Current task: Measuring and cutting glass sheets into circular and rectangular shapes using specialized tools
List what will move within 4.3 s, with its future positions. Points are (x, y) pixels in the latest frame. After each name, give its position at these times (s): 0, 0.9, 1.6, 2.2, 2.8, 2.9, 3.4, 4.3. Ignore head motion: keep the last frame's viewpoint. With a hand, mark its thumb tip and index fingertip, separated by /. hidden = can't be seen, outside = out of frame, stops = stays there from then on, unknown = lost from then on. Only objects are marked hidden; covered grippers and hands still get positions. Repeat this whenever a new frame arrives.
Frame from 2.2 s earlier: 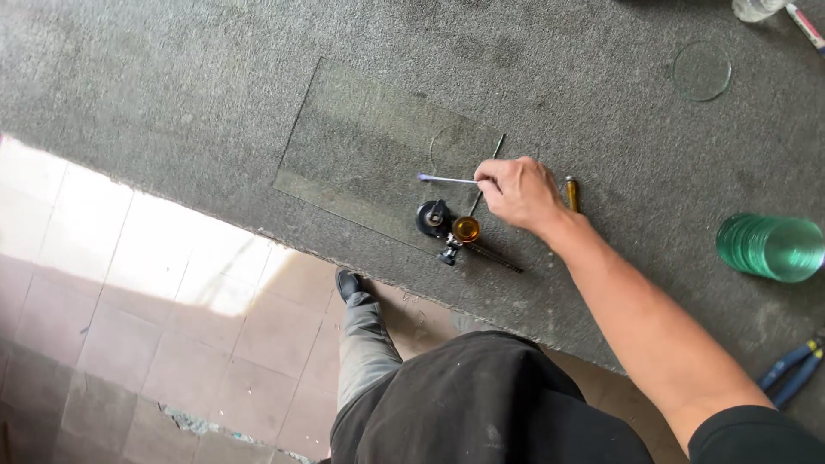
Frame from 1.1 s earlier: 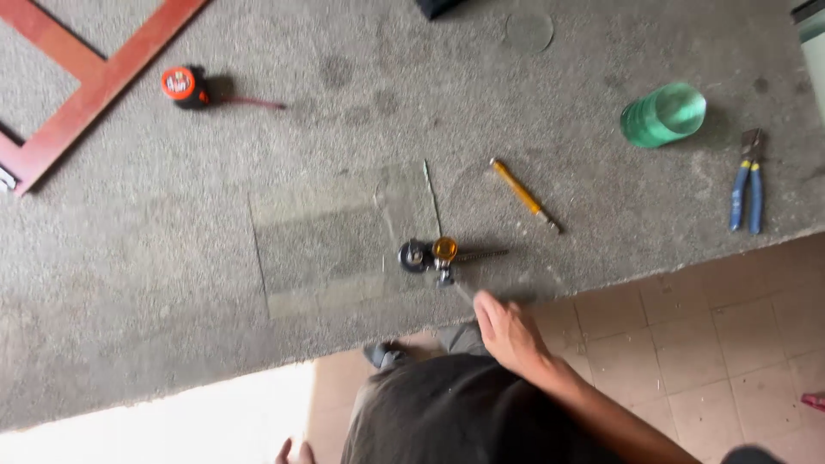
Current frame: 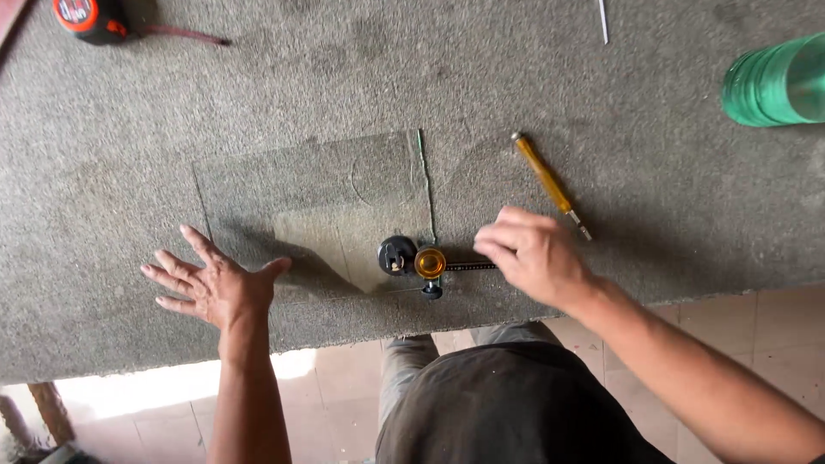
black circle glass cutter with orange knob: (425, 264) (385, 280) (367, 284) (347, 273) (404, 231) (410, 234) (425, 252) (421, 266)
left hand: (291, 260)/(179, 230) (270, 291)/(177, 285) (235, 287)/(147, 306) (245, 282)/(136, 300) (247, 276)/(137, 299) (248, 277)/(140, 292) (402, 279)/(369, 231) (402, 274)/(389, 228)
right hand: (475, 244)/(484, 249) (378, 324)/(399, 350) (371, 318)/(382, 322) (339, 271)/(341, 257) (410, 198)/(428, 194) (427, 203)/(448, 208) (477, 247)/(476, 253) (456, 267)/(465, 273)

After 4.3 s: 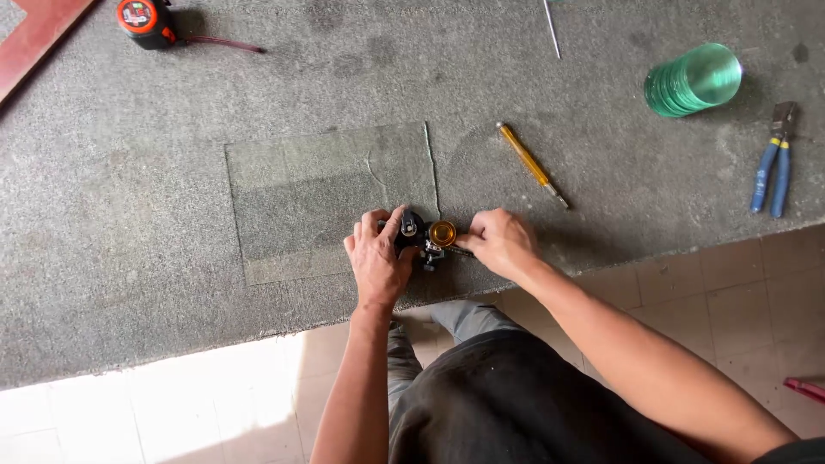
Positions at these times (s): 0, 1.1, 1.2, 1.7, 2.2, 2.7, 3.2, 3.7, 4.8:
black circle glass cutter with orange knob: (433, 240) (473, 296) (462, 320) (296, 332) (281, 296) (312, 261) (170, 214) (131, 203) (126, 196)
yellow pen-style glass cutter: (532, 165) (539, 174) (533, 178) (456, 250) (533, 205) (537, 187) (491, 163) (415, 172) (375, 145)
left hand: (414, 253)/(404, 207) (468, 317)/(457, 295) (462, 335)/(446, 319) (299, 358)/(281, 345) (284, 314)/(263, 301) (310, 277)/(289, 269) (177, 222)/(152, 235) (130, 221)/(91, 216) (264, 226)/(222, 197)
right hand: (462, 243)/(470, 249) (532, 188)/(553, 181) (537, 186)/(547, 187) (467, 257)/(470, 256) (536, 216)/(540, 213) (530, 193)/(543, 192) (470, 181)/(476, 182) (404, 164)/(401, 173) (366, 141)/(367, 140)

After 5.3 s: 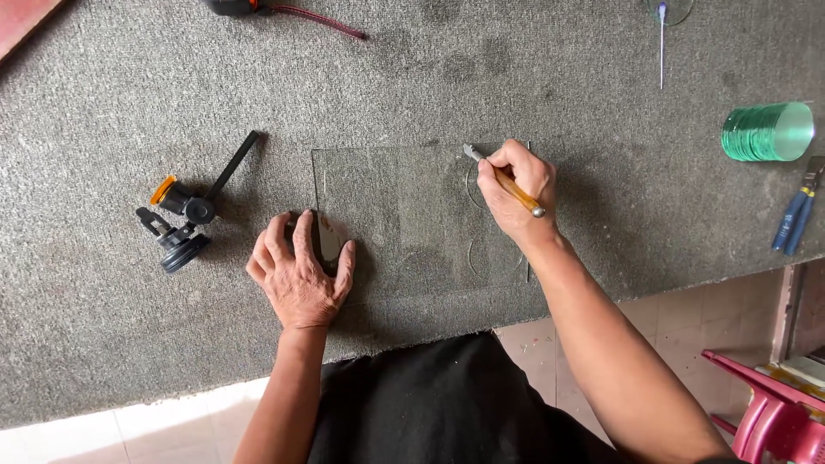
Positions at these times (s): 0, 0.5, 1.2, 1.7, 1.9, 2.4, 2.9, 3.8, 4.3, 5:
yellow pen-style glass cutter: (504, 182) (501, 195) (508, 239) (509, 234) (509, 238) (508, 287) (506, 317) (593, 303) (613, 339) (551, 242)
left hand: (352, 245)/(308, 214) (350, 245)/(306, 214) (350, 248)/(307, 215) (352, 247)/(309, 215) (355, 247)/(310, 216) (354, 248)/(310, 217) (356, 248)/(314, 218) (393, 300)/(389, 308) (387, 284)/(384, 301) (374, 273)/(383, 269)
right hand: (486, 161)/(491, 168) (485, 175)/(490, 185) (495, 219)/(501, 231) (495, 214)/(501, 225) (495, 217)/(500, 229) (494, 263)/(497, 278) (492, 290)/(500, 303) (593, 307)/(585, 294) (606, 328)/(593, 318) (577, 237)/(553, 234)

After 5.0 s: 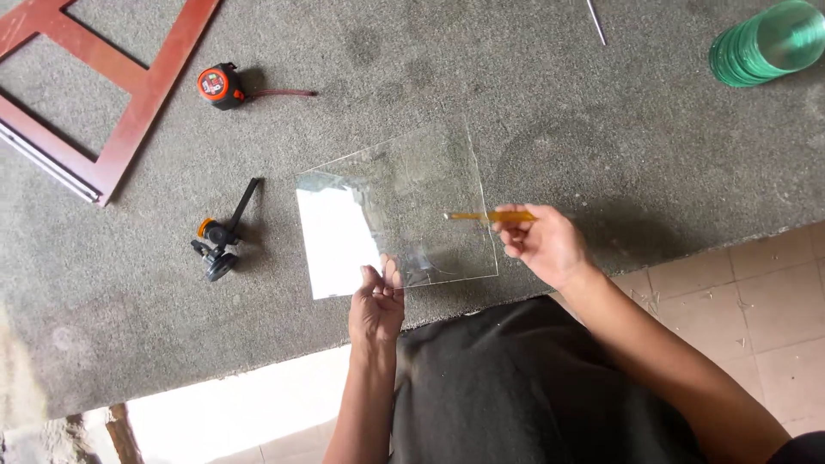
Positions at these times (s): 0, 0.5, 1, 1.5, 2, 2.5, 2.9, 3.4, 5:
yellow pen-style glass cutter: (500, 215) (472, 208) (498, 231) (491, 242) (537, 233) (510, 242) (531, 249) (505, 216) hidden
left hand: (366, 269)/(374, 265) (369, 268)/(380, 262) (367, 271)/(378, 264) (372, 272)/(385, 268) (379, 261)/(390, 256) (382, 254)/(394, 249) (379, 257)/(390, 252) (376, 263)/(388, 258) (360, 265)/(354, 262)
right hand: (524, 205)/(501, 207) (499, 195)/(472, 200) (469, 193)/(453, 203) (461, 222)/(450, 222) (565, 172)/(530, 193) (547, 213)/(520, 232) (556, 202)/(534, 221) (464, 187)/(461, 199) unknown

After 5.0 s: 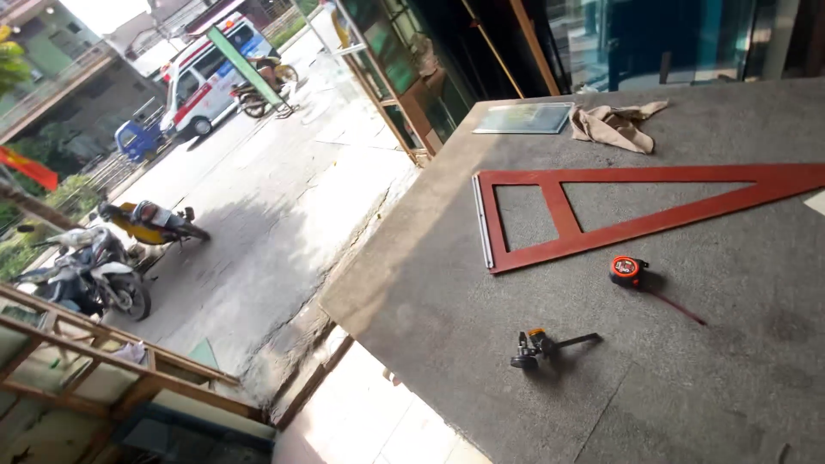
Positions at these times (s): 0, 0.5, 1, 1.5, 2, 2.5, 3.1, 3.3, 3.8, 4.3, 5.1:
left hand: (589, 463)/(585, 456) outside outside outside outside outside outside outside outside outside outside

